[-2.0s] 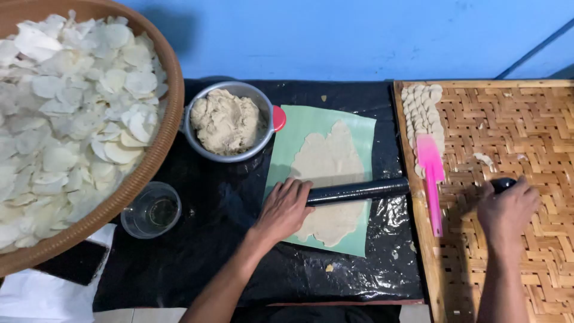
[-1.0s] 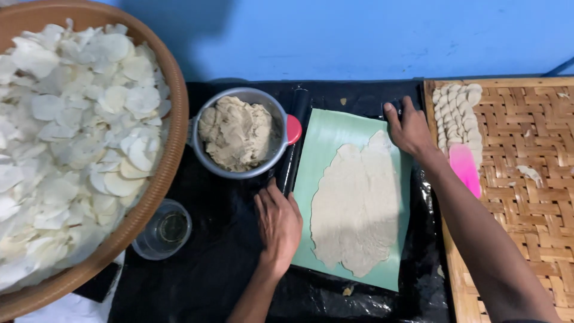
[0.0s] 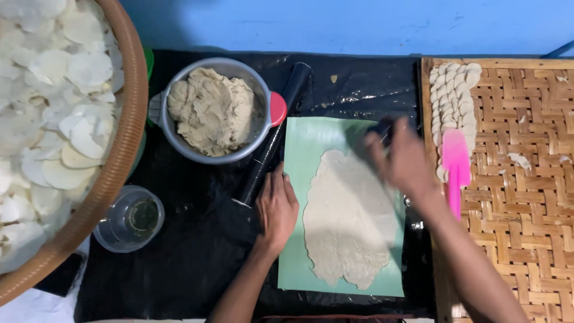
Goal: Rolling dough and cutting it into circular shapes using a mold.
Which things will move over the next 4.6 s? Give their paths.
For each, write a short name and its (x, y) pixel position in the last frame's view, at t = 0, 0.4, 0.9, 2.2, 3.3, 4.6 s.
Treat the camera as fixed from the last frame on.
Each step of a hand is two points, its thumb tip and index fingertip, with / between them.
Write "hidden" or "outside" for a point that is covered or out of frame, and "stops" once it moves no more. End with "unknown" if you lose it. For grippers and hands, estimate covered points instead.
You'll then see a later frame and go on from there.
small black round dough cutter: (386, 131) (334, 164) (332, 165) (356, 164) (370, 146) (338, 171)
left hand: (286, 177)/(284, 162) (288, 179)/(283, 165) (289, 179)/(285, 166) (291, 176)/(287, 167) (292, 177)/(287, 166) (290, 160)/(286, 149)
right hand: (369, 138)/(386, 122) (328, 176)/(341, 151) (322, 174)/(339, 156) (346, 170)/(367, 164) (358, 155)/(380, 141) (328, 181)/(347, 164)

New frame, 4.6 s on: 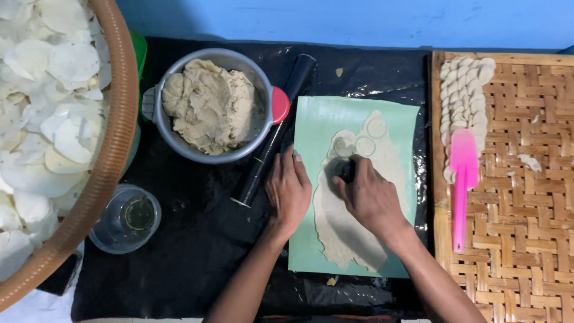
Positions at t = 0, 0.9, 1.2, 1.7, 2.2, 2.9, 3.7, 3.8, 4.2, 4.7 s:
small black round dough cutter: (347, 170) (337, 167) (348, 163) (360, 169) (359, 169) (398, 157) (384, 153) (385, 152) (392, 177) (381, 174)
right hand: (336, 179)/(357, 162) (324, 177)/(342, 161) (338, 170)/(355, 160) (349, 177)/(371, 162) (348, 172)/(371, 164) (385, 163)/(410, 147) (373, 156)/(396, 147) (374, 154)/(399, 147) (381, 182)/(406, 172) (369, 176)/(393, 174)

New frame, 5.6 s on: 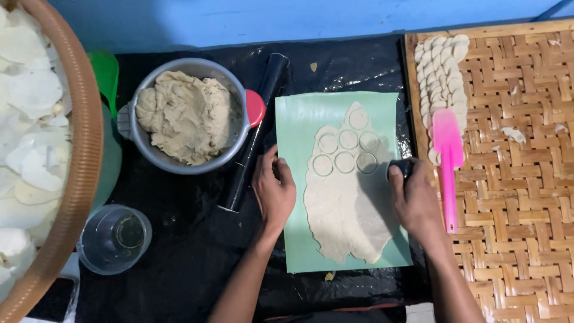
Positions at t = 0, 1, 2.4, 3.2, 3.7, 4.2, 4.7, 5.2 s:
small black round dough cutter: (401, 169) (321, 162) (344, 163) (343, 162) (374, 171) (366, 165) (368, 167) (400, 165)
light green plastic sheet: (343, 181) (347, 163) stops
flat rolled dough sheet: (351, 188) (355, 169) stops
left hand: (281, 161)/(279, 146) (285, 150)/(279, 129) (286, 149)/(280, 129) stops
right hand: (394, 168)/(408, 161) (308, 168)/(330, 158) (334, 173)/(354, 158) (332, 168)/(353, 159) (362, 177)/(386, 161) (354, 169)/(378, 163) (356, 170)/(380, 168) (386, 170)/(412, 156)

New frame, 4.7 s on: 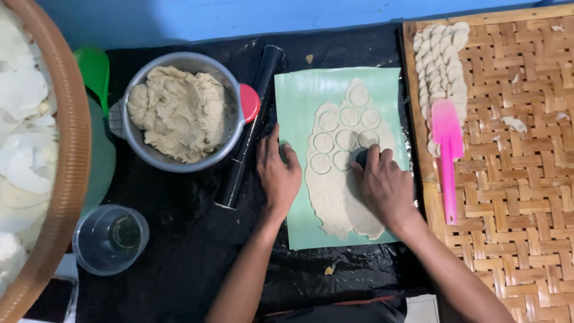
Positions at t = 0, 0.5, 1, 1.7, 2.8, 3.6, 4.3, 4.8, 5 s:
small black round dough cutter: (365, 159) (397, 156) (387, 151) (411, 144) (321, 170) (327, 170) (344, 168) stops
light green plastic sheet: (343, 158) (343, 158) (343, 158) (346, 158) (344, 146) stops
flat rolled dough sheet: (352, 164) (352, 164) (352, 164) (355, 164) (354, 151) stops
right hand: (353, 162)/(377, 159) (383, 161)/(409, 146) (374, 154)/(399, 151) (401, 146)/(418, 141) (310, 175)/(332, 167) (316, 178)/(334, 165) (331, 171)/(356, 165) (331, 182)/(349, 160) (332, 176)/(353, 160)

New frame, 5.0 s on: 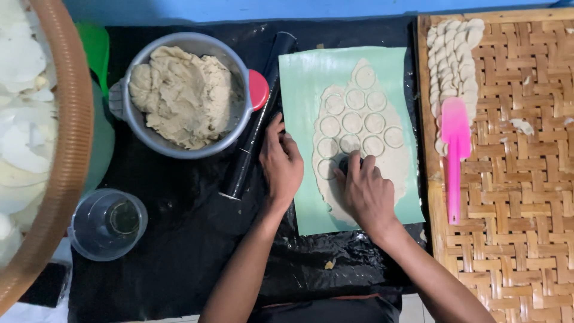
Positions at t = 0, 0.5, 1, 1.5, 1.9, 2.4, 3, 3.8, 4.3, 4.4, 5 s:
small black round dough cutter: (348, 165) (380, 166) (371, 163) (371, 166) (402, 162) (396, 158) (393, 160) (376, 145) (374, 145) (374, 144) (359, 124)
right hand: (337, 170)/(358, 155) (367, 173)/(390, 155) (359, 169)/(381, 156) (359, 175)/(376, 157) (388, 166)/(413, 154) (381, 161)/(405, 156) (378, 165)/(401, 157) (364, 154)/(386, 139) (363, 151)/(384, 145) (363, 146)/(386, 145) (349, 135)/(369, 116)

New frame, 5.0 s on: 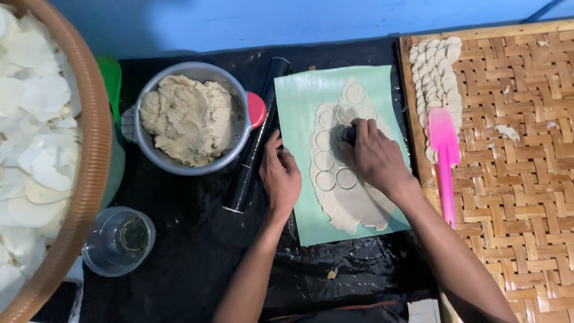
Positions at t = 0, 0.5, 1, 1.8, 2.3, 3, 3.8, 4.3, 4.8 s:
small black round dough cutter: (351, 135) (343, 131) (350, 132) (341, 175) (329, 165) (331, 166) (351, 164) (353, 165) (375, 159)
light green plastic sheet: (345, 154) (345, 154) (345, 154) (349, 119) stops
flat rolled dough sheet: (355, 159) (355, 159) (355, 159) (355, 124) stops
left hand: (284, 152)/(279, 131) (283, 151)/(277, 130) (284, 151)/(278, 131) (290, 102)/(289, 94) stops
right hand: (342, 146)/(359, 128) (331, 136)/(352, 131) (340, 137)/(359, 132) (333, 185)/(350, 162) (318, 171)/(340, 157) (320, 172)/(340, 161) (340, 167)/(361, 161) (342, 171)/(360, 158) (366, 162)/(383, 151)

